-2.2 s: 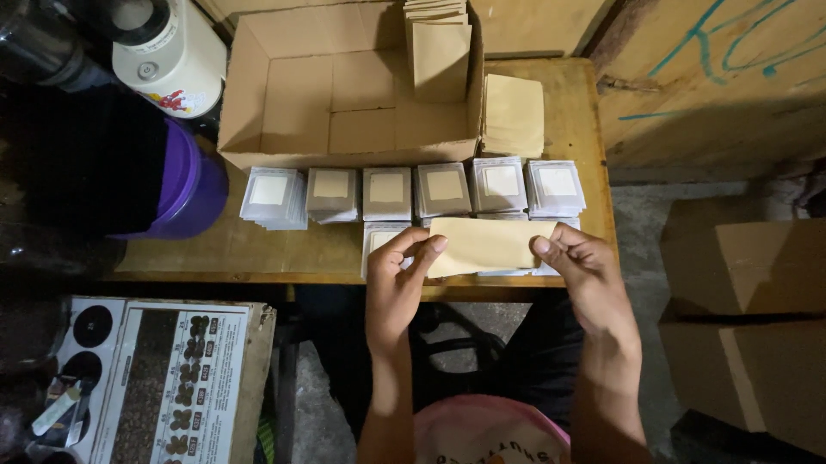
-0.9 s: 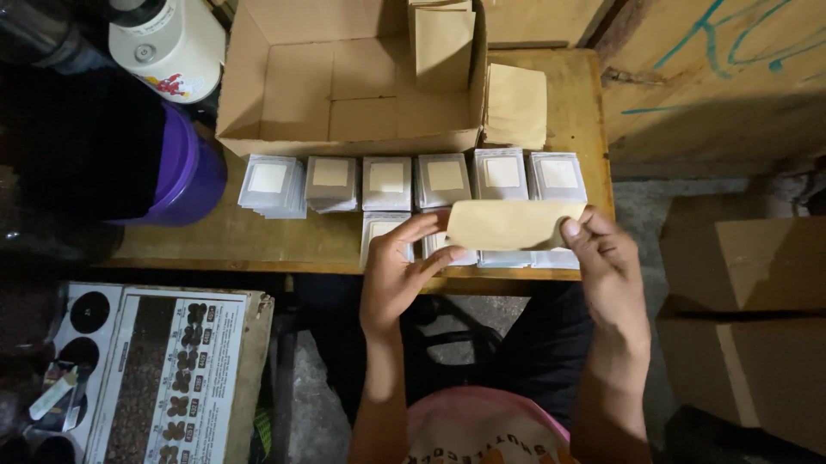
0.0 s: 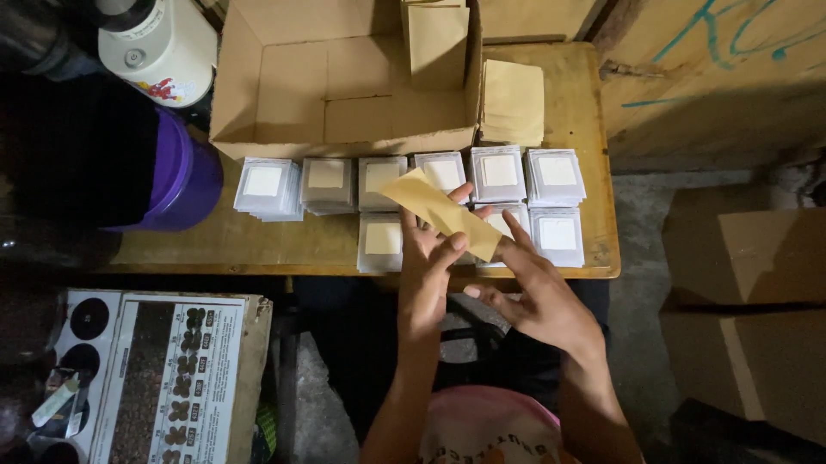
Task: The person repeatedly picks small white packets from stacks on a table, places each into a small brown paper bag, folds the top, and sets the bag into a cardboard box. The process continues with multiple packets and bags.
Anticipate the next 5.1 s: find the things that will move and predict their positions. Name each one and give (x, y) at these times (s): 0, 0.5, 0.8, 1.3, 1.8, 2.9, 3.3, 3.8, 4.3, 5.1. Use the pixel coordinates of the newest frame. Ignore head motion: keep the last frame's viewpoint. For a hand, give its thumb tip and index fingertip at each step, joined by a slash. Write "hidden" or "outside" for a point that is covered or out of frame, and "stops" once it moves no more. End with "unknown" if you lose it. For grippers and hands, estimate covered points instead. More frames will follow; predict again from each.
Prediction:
small brown paper bag: (443, 214) (422, 208) (415, 206) (409, 204) (409, 205) (427, 216) (437, 214) (441, 216) (442, 218) (446, 225)
small white packet: (556, 233) (556, 233) (556, 233) (558, 234) (580, 239) (504, 245) (501, 246) (499, 247) hidden hidden
left hand: (467, 240)/(412, 178) (449, 225)/(390, 178) (441, 222)/(381, 179) (432, 221)/(377, 180) (419, 212)/(383, 187) (448, 220)/(383, 197) (451, 218)/(396, 199) (457, 217)/(401, 201) (457, 218)/(403, 201) (457, 224)/(413, 205)
right hand: (475, 291)/(464, 247) (534, 237)/(535, 220) (555, 243)/(579, 231) (542, 254)/(592, 233) (568, 246)/(588, 238) (502, 246)/(505, 238) (494, 247)/(505, 232) (499, 247)/(504, 239) (489, 255)/(490, 241) (483, 267)/(502, 221)

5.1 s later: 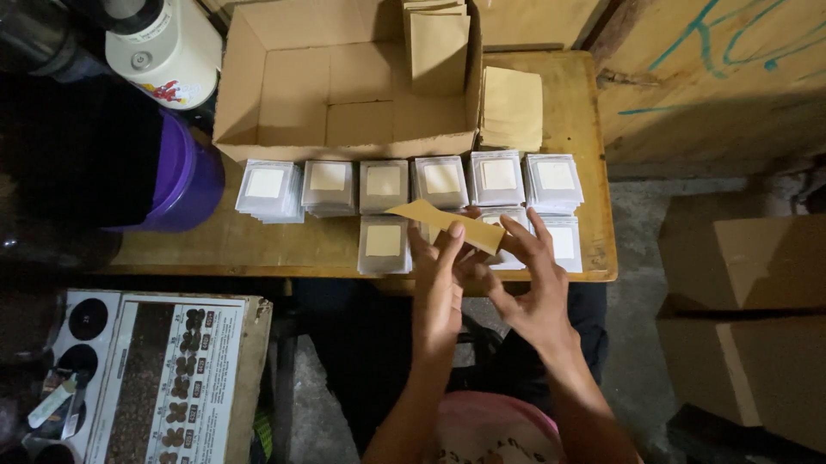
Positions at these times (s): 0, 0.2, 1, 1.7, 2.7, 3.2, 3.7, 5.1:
small brown paper bag: (449, 224) (453, 227) (454, 242) (428, 66) (432, 57) stops
small brown paper bag: (512, 108) (512, 108) (512, 108) (512, 108) (512, 108) (512, 108) (512, 108) (478, 265)
left hand: (460, 224)/(416, 207) (462, 224)/(421, 206) (464, 233)/(445, 202) (383, 41)/(387, 33) (401, 54)/(400, 34) (395, 65)/(380, 40) (378, 150)/(369, 128) (463, 250)/(458, 245)
right hand: (485, 267)/(505, 221) (493, 255)/(505, 216) (475, 241)/(478, 199) (468, 48)/(486, 52) (462, 43)/(461, 17) (538, 74)/(545, 65) (537, 110)/(550, 105) (499, 266)/(508, 218)

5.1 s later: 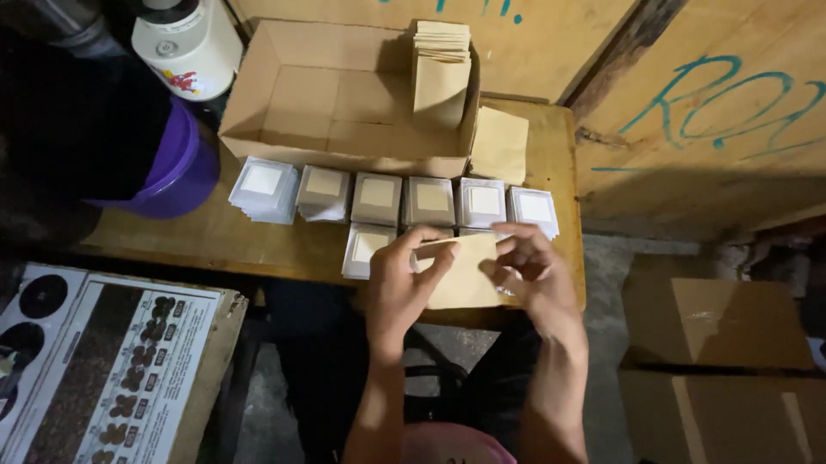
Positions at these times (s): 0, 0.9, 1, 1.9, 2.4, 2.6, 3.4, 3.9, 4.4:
small brown paper bag: (463, 271) (461, 263) (459, 260) (465, 225) (454, 231) (454, 241) (446, 251) (446, 249) (440, 248)
left hand: (454, 246)/(450, 243) (446, 273)/(435, 252) (440, 269)/(432, 250) (473, 261)/(448, 226) (443, 234)/(432, 228) (431, 230)/(425, 225) (439, 243)/(426, 232) (423, 245)/(409, 241) (443, 249)/(427, 234)
right hand: (483, 271)/(495, 228) (498, 256)/(518, 239) (495, 259)/(519, 244) (475, 256)/(486, 253) (481, 248)/(490, 234) (479, 246)/(494, 229) (470, 253)/(487, 238) (464, 257)/(470, 256) (470, 266)/(465, 255)

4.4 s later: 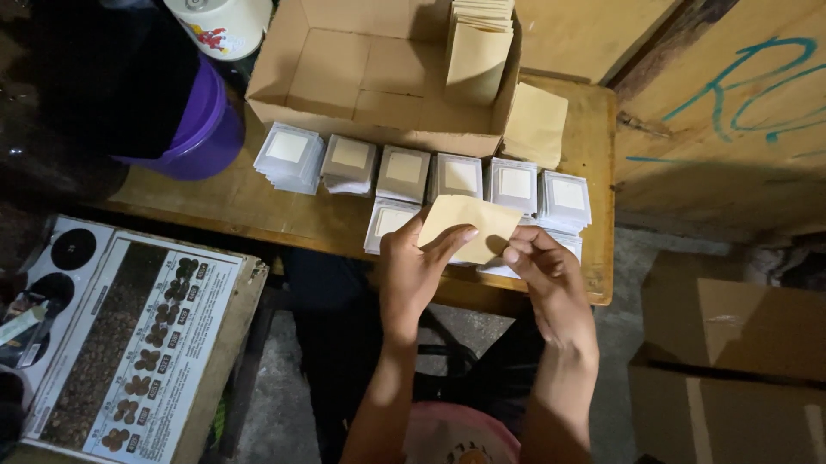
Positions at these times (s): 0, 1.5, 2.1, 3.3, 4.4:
small brown paper bag: (470, 229) (513, 224) (486, 232) (460, 217) (432, 206)
left hand: (477, 230)/(460, 214) (438, 222)/(449, 210) (455, 239)/(445, 211) (470, 219)/(433, 177) (433, 213)/(415, 173)
right hand: (503, 250)/(498, 238) (559, 233)/(543, 224) (529, 240)/(514, 239) (462, 263)/(462, 225) (550, 253)/(560, 245)

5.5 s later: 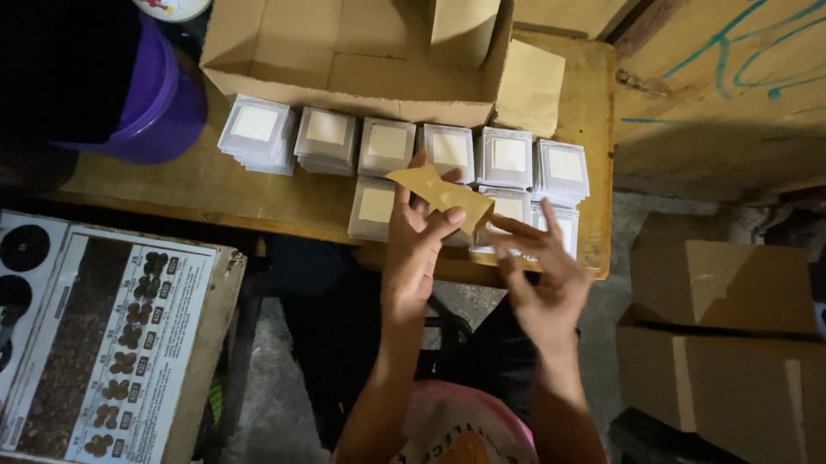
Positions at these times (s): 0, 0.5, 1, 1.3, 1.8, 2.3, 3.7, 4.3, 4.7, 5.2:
small brown paper bag: (441, 197) (439, 193) (439, 194) (442, 196) (443, 200) (445, 204) (450, 213) (450, 214) (495, 232) (470, 241)
small white packet: (556, 228) (556, 228) (561, 238) (583, 239) (539, 250) (519, 255) (497, 245) hidden hidden hidden
left hand: (463, 214)/(418, 156) (458, 211)/(415, 156) (454, 213)/(416, 156) (454, 213)/(418, 159) (459, 217)/(423, 161) (468, 217)/(425, 164) (480, 215)/(425, 172) (475, 211)/(432, 175) (467, 221)/(443, 175) (460, 219)/(454, 207)
right hand: (502, 249)/(490, 245) (537, 240)/(583, 228) (539, 254)/(594, 229) (565, 247)/(586, 245) (527, 253)/(543, 245) (504, 251)/(513, 245) (495, 239)/(510, 226) (477, 243)/(498, 208) (525, 222)/(550, 187) (511, 226)/(521, 219)

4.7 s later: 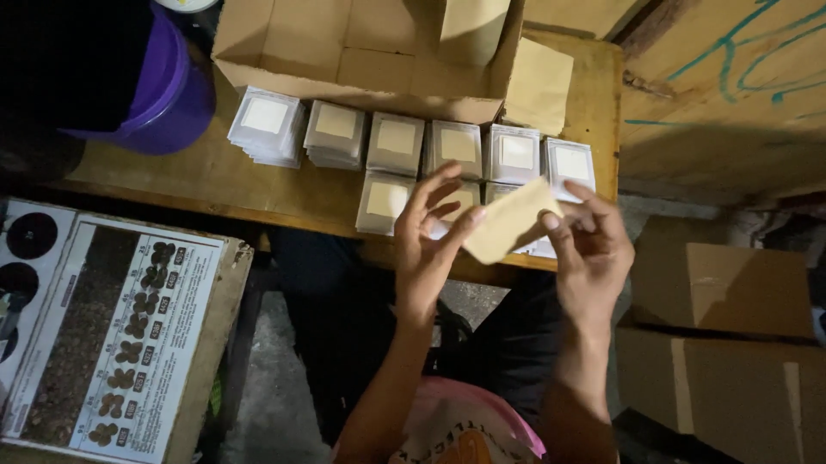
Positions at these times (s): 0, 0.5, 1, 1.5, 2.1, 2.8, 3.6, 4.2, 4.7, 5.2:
small brown paper bag: (512, 220) (487, 229) (482, 178) (489, 8) (467, 34) (465, 28) (471, 25) stops
small brown paper bag: (538, 86) (538, 86) (538, 86) (538, 86) (538, 86) (538, 86) (538, 86) (586, 65) (505, 165) (476, 204)
left hand: (482, 211)/(458, 166) (475, 209)/(468, 198) (458, 159)/(456, 149) outside (435, 25)/(442, 16) (431, 24)/(441, 4) (392, 41)/(390, 18) (417, 122)/(414, 96) (468, 180)/(466, 169) (438, 196)/(432, 204)
right hand: (537, 215)/(564, 180) (524, 218)/(533, 211) (534, 170)/(543, 163) outside (527, 14)/(496, 11) (518, 5)/outside (570, 86)/(591, 86) (592, 83)/(598, 93) (491, 191)/(500, 168) (525, 220)/(525, 219)

